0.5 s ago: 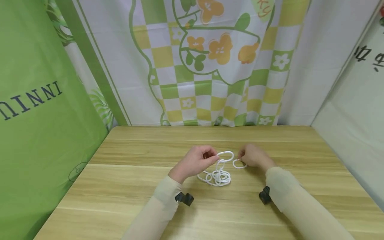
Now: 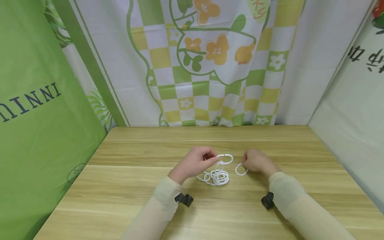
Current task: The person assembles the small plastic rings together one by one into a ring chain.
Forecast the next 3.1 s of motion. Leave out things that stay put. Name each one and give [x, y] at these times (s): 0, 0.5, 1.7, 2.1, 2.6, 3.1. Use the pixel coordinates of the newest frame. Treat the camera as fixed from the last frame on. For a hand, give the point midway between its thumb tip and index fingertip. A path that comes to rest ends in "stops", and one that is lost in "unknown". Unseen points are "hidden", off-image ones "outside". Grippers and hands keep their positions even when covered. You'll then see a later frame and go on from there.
white plastic ring chain: [217, 173] [217, 173] [220, 175] [223, 176] [222, 176] [226, 167]
white plastic ring: [242, 169] [242, 166] [236, 163] [238, 155] [244, 153] [280, 151]
left hand: [220, 160] [221, 159] [225, 164] [225, 164] [214, 166] [185, 161]
right hand: [245, 163] [244, 159] [236, 155] [241, 148] [246, 144] [282, 141]

